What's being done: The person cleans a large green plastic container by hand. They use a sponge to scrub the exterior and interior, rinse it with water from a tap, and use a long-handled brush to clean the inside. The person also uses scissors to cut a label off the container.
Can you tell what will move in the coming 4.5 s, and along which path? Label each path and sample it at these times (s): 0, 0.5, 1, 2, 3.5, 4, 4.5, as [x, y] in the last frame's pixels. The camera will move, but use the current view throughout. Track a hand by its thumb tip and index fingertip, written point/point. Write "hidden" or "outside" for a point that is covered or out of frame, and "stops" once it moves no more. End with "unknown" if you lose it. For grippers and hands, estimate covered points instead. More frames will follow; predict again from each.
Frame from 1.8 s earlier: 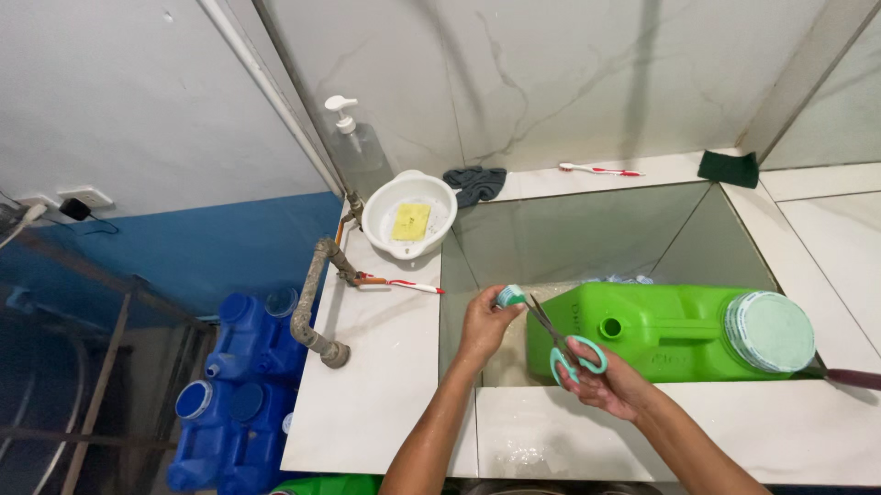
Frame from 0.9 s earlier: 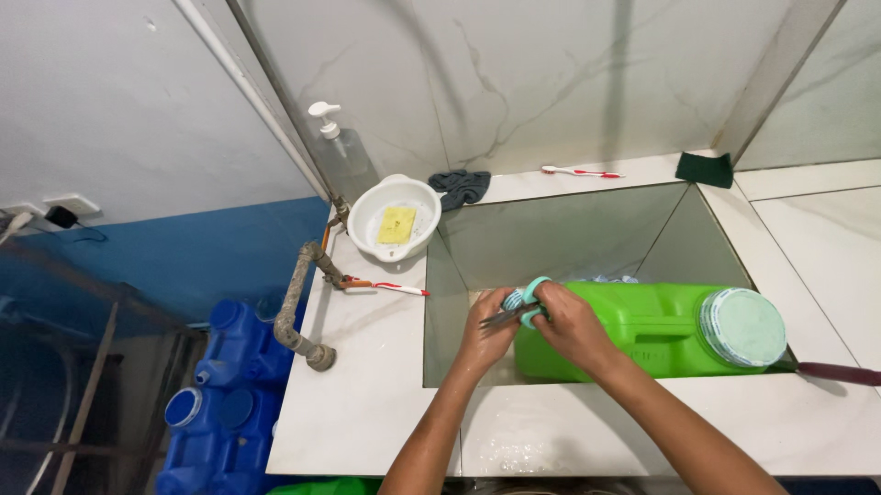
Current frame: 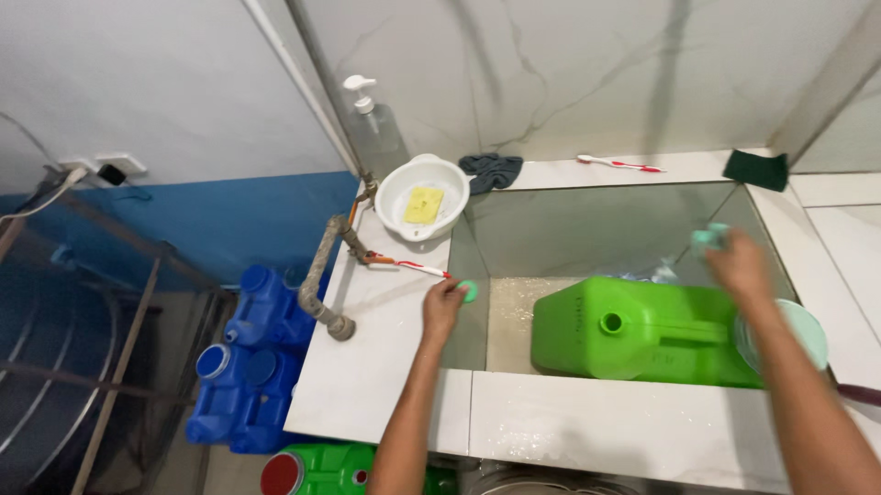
large green plastic container: [654, 333] [604, 329] [558, 331] [558, 327] [568, 340] stops
teal-handled scissors: [712, 237] [711, 300] [570, 262] [564, 251] [657, 280] [565, 270] [692, 177]
small green cap: [467, 290] [416, 311] stops
large round green lid: [787, 338] [663, 326] [582, 327] [574, 309] [693, 319] [590, 291] [484, 193]
long blue-white plastic seal strip: [742, 337] [626, 322] [551, 325] [537, 306] [688, 277] [581, 247] [595, 209]
left hand: [466, 287]/[461, 282] [521, 289]/[519, 276] [572, 354]/[536, 326] [548, 311]/[520, 307] [618, 292]/[607, 273] [557, 274]/[550, 255] [487, 250]/[475, 228]
right hand: [708, 249]/[724, 238] [705, 311]/[719, 295] [563, 268]/[554, 276] [552, 259]/[544, 266] [637, 299]/[635, 273] [573, 272]/[572, 260] [692, 188]/[704, 188]

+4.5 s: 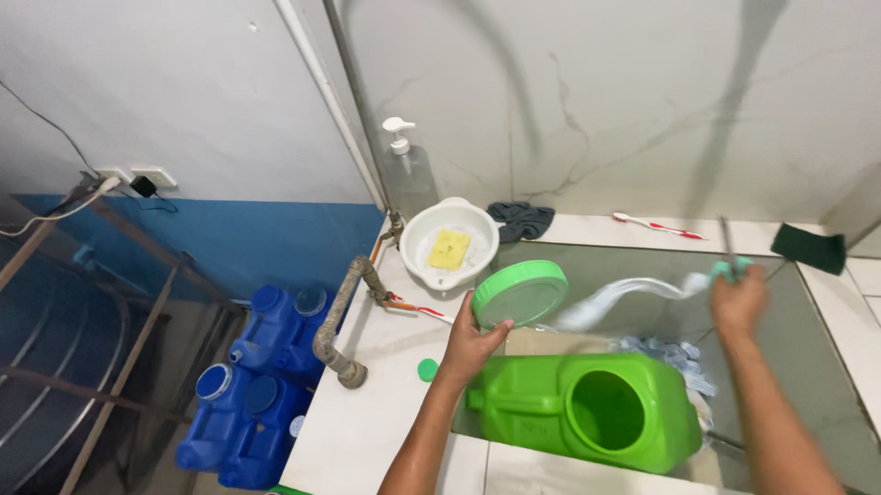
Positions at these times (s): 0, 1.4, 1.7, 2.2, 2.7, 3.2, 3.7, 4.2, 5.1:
large green plastic container: [585, 408] [585, 408] [585, 408] [585, 408] [585, 408] [585, 408] [585, 408] [619, 381] [600, 359]
teal-handled scissors: [730, 261] [407, 339] stops
large round green lid: [520, 294] [490, 307] [533, 305] [564, 305] [559, 300] [495, 316] [416, 366] [403, 369] [403, 369]
yellow sponge: [449, 249] [494, 245] [536, 277] [598, 273] [555, 309] [488, 304] [472, 249] [635, 292] [653, 277]
left hand: [509, 324]/[498, 298] [465, 285]/[484, 280] [499, 287]/[532, 288] [522, 276]/[542, 282] [528, 272]/[573, 279] [469, 295]/[500, 293] [473, 374]/[445, 333] [601, 374]/[582, 361] [597, 316]/[574, 320]
right hand: [726, 268]/[740, 269] [495, 261]/[496, 228] [543, 296]/[542, 267] [581, 266]/[580, 275] [558, 322]/[557, 307] [491, 311]/[487, 306] [455, 273]/[455, 243] [640, 295]/[630, 289] [630, 297]/[644, 281]

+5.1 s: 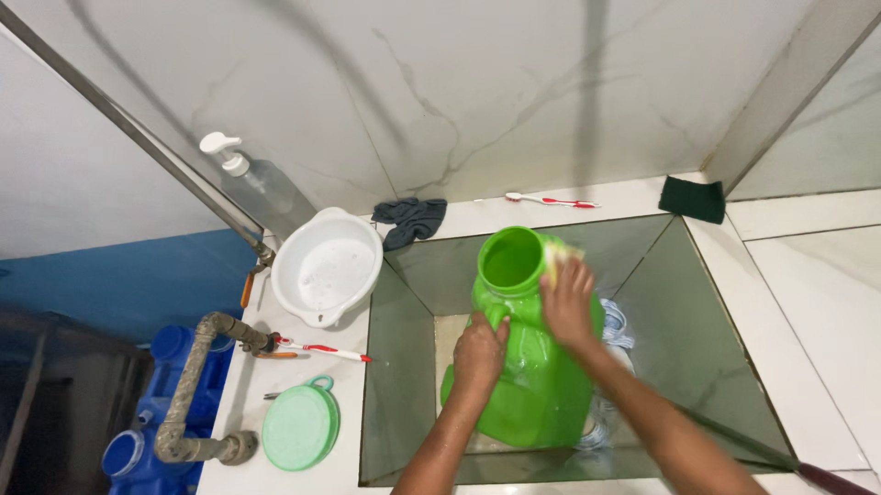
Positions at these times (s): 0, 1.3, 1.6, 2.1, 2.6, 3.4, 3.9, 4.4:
large green plastic container: [526, 351] [482, 361] [483, 356] [487, 352] [490, 359] stops
yellow sponge: [560, 260] [484, 331] [491, 338] [473, 374] [453, 275] [459, 275] [498, 281] [489, 308]
left hand: [505, 318]/[484, 324] [408, 349]/[400, 362] stops
right hand: [541, 285]/[553, 264] [496, 351]/[488, 337] [507, 352]/[500, 348] [488, 390]/[475, 369] [459, 290]/[459, 271] [464, 286]/[465, 272] [499, 294]/[503, 274] [501, 327]/[499, 303]

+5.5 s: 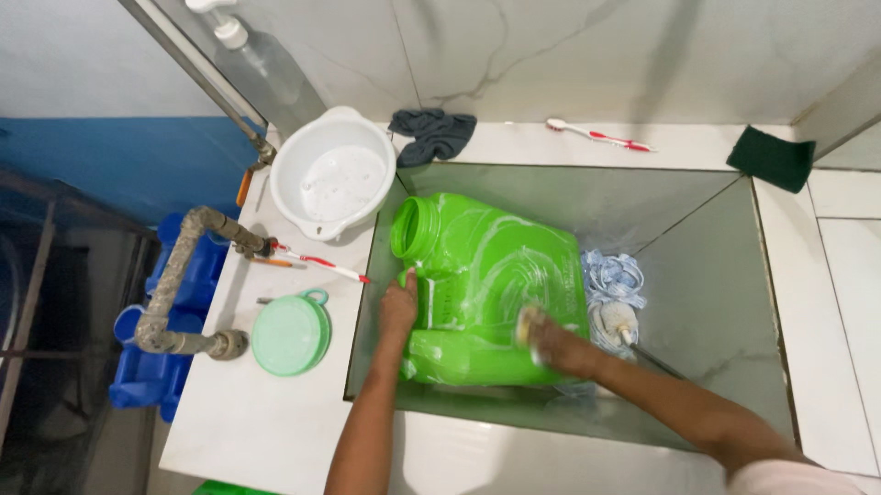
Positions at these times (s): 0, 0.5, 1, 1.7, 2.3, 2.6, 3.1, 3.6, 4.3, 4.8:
large green plastic container: [489, 293] [490, 296] [525, 307] [528, 300] [541, 310] [499, 307] [505, 318] [510, 321] [481, 320] [483, 321]
yellow sponge: [527, 326] [428, 291] [521, 205] [588, 231] [554, 249] [542, 265] [513, 229] [538, 229] [509, 320] [539, 252]
left hand: [412, 271]/[400, 287] [411, 276]/[400, 292] [448, 287]/[440, 285] [453, 272]/[450, 278] [493, 246]/[476, 217] [451, 270]/[426, 232] [478, 287]/[465, 236] [469, 290]/[455, 252] [410, 269]/[395, 265] [412, 269]/[401, 263]
right hand: [551, 348]/[528, 329] [438, 311]/[433, 302] [544, 234]/[541, 219] [600, 246]/[591, 238] [573, 270]/[560, 257] [540, 269]/[551, 257] [520, 225]/[527, 214] [548, 232]/[550, 227] [524, 305]/[534, 283] [544, 267]/[556, 248]

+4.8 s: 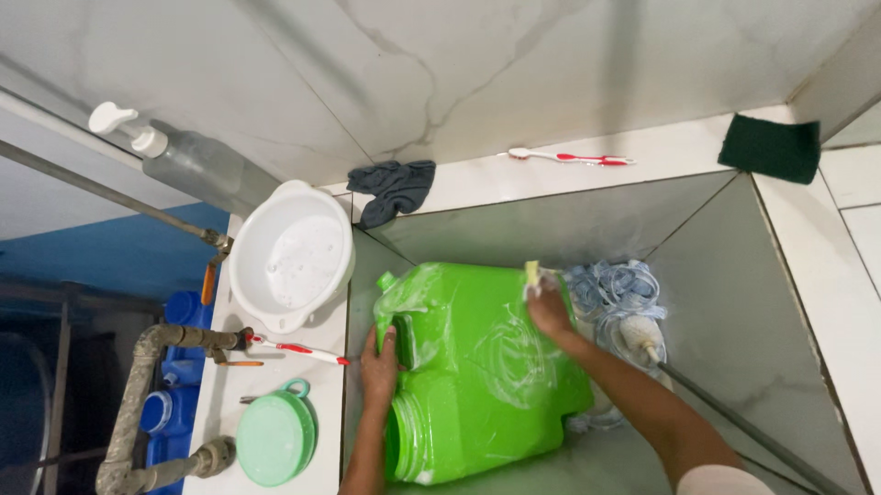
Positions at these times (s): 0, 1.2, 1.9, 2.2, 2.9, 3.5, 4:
large green plastic container: [479, 371] [490, 367] [556, 360] [550, 366] [539, 354] [529, 363] [528, 357]
yellow sponge: [533, 276] [519, 306] [583, 270] [612, 229] [527, 267] [531, 287] [526, 263]
orange tap lever: [209, 283] [209, 283] [209, 283] [209, 283] [209, 283] [190, 267] [176, 281]
left hand: [391, 329]/[382, 321] [430, 302]/[416, 287] [545, 326]/[530, 302] [515, 378]/[493, 330] [388, 274]/[381, 283] [209, 237]/[196, 256] [502, 357]/[480, 323]
right hand: [541, 293]/[551, 269] [513, 327]/[514, 294] [616, 271]/[609, 261] [602, 258]/[624, 229] [523, 293]/[544, 282] [522, 306]/[543, 302] [511, 279]/[540, 276]

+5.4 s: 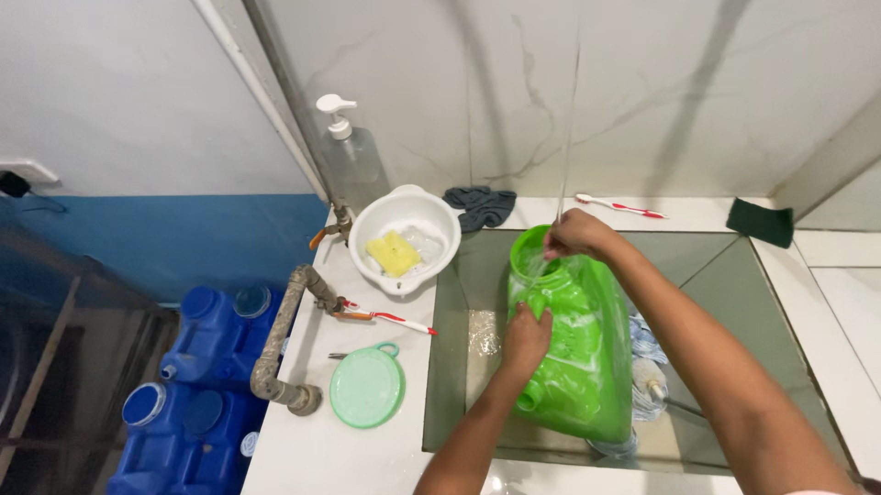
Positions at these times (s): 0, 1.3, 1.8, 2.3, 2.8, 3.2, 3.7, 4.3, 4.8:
large green plastic container: [571, 341] [575, 332] [577, 329] [577, 335] [573, 342] [587, 344] [577, 329] [554, 342] [596, 317]
red and white toothbrush: [619, 206] [613, 204] [634, 215] [614, 308] [614, 299] [606, 250] [596, 198] [611, 205] [611, 205]
left hand: [548, 310]/[523, 305] [534, 302]/[511, 298] [536, 299]/[514, 299] [561, 303]/[537, 303] [539, 304]/[519, 310] [578, 313]/[554, 316] [546, 301]/[524, 306] [503, 313]/[487, 321] [581, 269]/[560, 251]
right hand: [551, 234]/[549, 243] [598, 197]/[593, 194] [648, 230]/[639, 211] [625, 329]/[599, 305] [630, 327]/[602, 294] [579, 238]/[579, 232] [597, 208]/[586, 196] [540, 235]/[538, 247] [539, 218]/[532, 234]

